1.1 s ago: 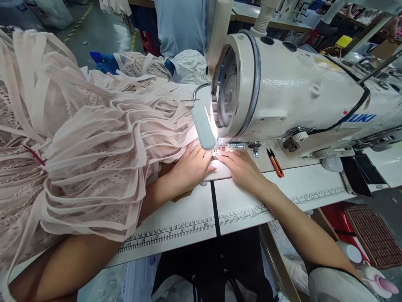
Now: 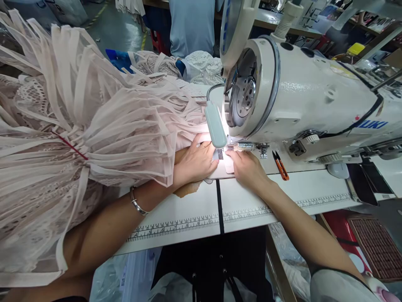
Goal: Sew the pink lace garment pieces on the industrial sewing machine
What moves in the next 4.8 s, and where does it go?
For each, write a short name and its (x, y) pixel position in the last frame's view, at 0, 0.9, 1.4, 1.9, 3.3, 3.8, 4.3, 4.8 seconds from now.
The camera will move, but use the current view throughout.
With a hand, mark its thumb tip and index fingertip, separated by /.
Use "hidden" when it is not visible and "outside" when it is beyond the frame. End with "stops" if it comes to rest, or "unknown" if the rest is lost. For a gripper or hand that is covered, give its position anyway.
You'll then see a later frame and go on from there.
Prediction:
tied bundle of pink lace garment pieces: (91, 138) (99, 137) (99, 135) (97, 134) (99, 184) (126, 194) (141, 181) (146, 167)
left hand: (216, 157)/(218, 148) (215, 157)/(217, 152) (215, 158)/(216, 154) (215, 157)/(216, 153) outside outside (63, 183)/(65, 158) (41, 188)/(63, 178)

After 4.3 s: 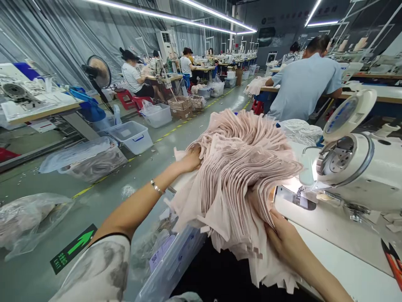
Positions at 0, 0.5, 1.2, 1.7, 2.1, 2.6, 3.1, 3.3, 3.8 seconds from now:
tied bundle of pink lace garment pieces: (236, 180) (244, 174) (241, 166) (238, 161) (229, 158) (229, 153) (232, 151) (232, 152) (236, 151)
left hand: (205, 163)/(209, 154) (205, 161)/(205, 162) (210, 170)/(213, 161) (259, 261)/(243, 258) (269, 212)/(274, 218) (284, 202)/(282, 209) (280, 208)/(279, 214) (284, 208)/(279, 211) (284, 202)/(281, 209)
right hand: (266, 222)/(257, 220) (270, 215)/(272, 214) (269, 223)/(274, 232) (299, 236)/(303, 231) (305, 214)/(308, 205) (307, 228)/(301, 218) (304, 218)/(298, 219) (305, 221)/(296, 221) (303, 214)/(296, 218)

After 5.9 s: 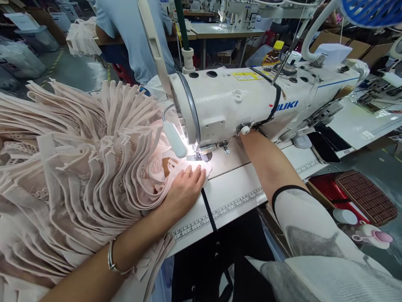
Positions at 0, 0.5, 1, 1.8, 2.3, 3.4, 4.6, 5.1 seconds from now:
tied bundle of pink lace garment pieces: (85, 180) (83, 180) (86, 181) (111, 171) (86, 180) (75, 179) (76, 179) (78, 177)

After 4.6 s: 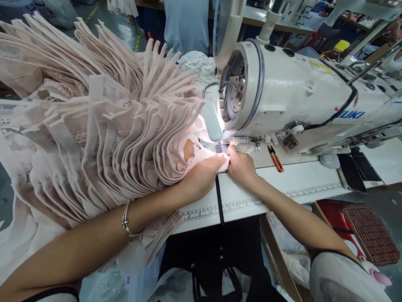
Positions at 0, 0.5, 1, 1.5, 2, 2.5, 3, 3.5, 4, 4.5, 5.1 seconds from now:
left hand: (210, 166)/(226, 158) (215, 170)/(223, 162) (216, 167)/(222, 166) (221, 168)/(225, 163) (221, 166)/(225, 163) (219, 163)/(224, 160) (218, 161)/(223, 158) (207, 159)/(215, 159) (213, 157)/(218, 158) (213, 159)/(220, 159) (214, 159)/(215, 163)
right hand: (228, 158)/(225, 156) (227, 158)/(226, 159) (226, 164)/(219, 157) (231, 156)/(219, 152) (233, 156)/(221, 149) (231, 156)/(220, 148) (229, 156)/(219, 148) (234, 157)/(219, 154) (230, 156)/(223, 156) (225, 157)/(225, 162) (232, 162)/(220, 163)

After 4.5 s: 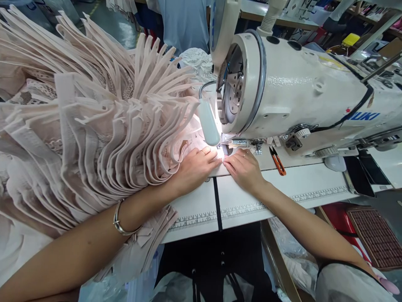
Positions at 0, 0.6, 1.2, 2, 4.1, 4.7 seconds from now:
left hand: (212, 162)/(219, 162) (212, 162)/(214, 165) (203, 165)/(218, 161) (208, 158)/(209, 165) (201, 149)/(207, 155) (212, 164)/(207, 173)
right hand: (224, 160)/(225, 165) (231, 165)/(219, 166) (231, 163)/(220, 167) (231, 163)/(217, 158) (235, 158)/(219, 150) (236, 159)/(220, 148)

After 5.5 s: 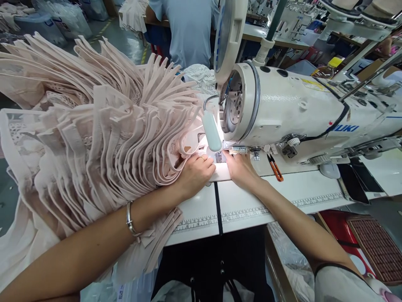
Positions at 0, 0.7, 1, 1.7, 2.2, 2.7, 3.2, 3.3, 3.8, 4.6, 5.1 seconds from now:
left hand: (209, 166)/(207, 173) (218, 184)/(224, 178) (208, 173)/(212, 168) (211, 175)/(219, 167) (213, 179)/(224, 170) (217, 175)/(223, 168) (218, 174)/(221, 172) (220, 174)/(224, 169) (218, 173)/(222, 169) (216, 171)/(222, 165) (216, 169)/(221, 165)
right hand: (228, 161)/(223, 155) (239, 164)/(234, 163) (233, 167)/(230, 171) (234, 163)/(231, 161) (231, 166)/(226, 165) (227, 172)/(222, 164) (228, 164)/(220, 162) (229, 163)/(220, 159) stops

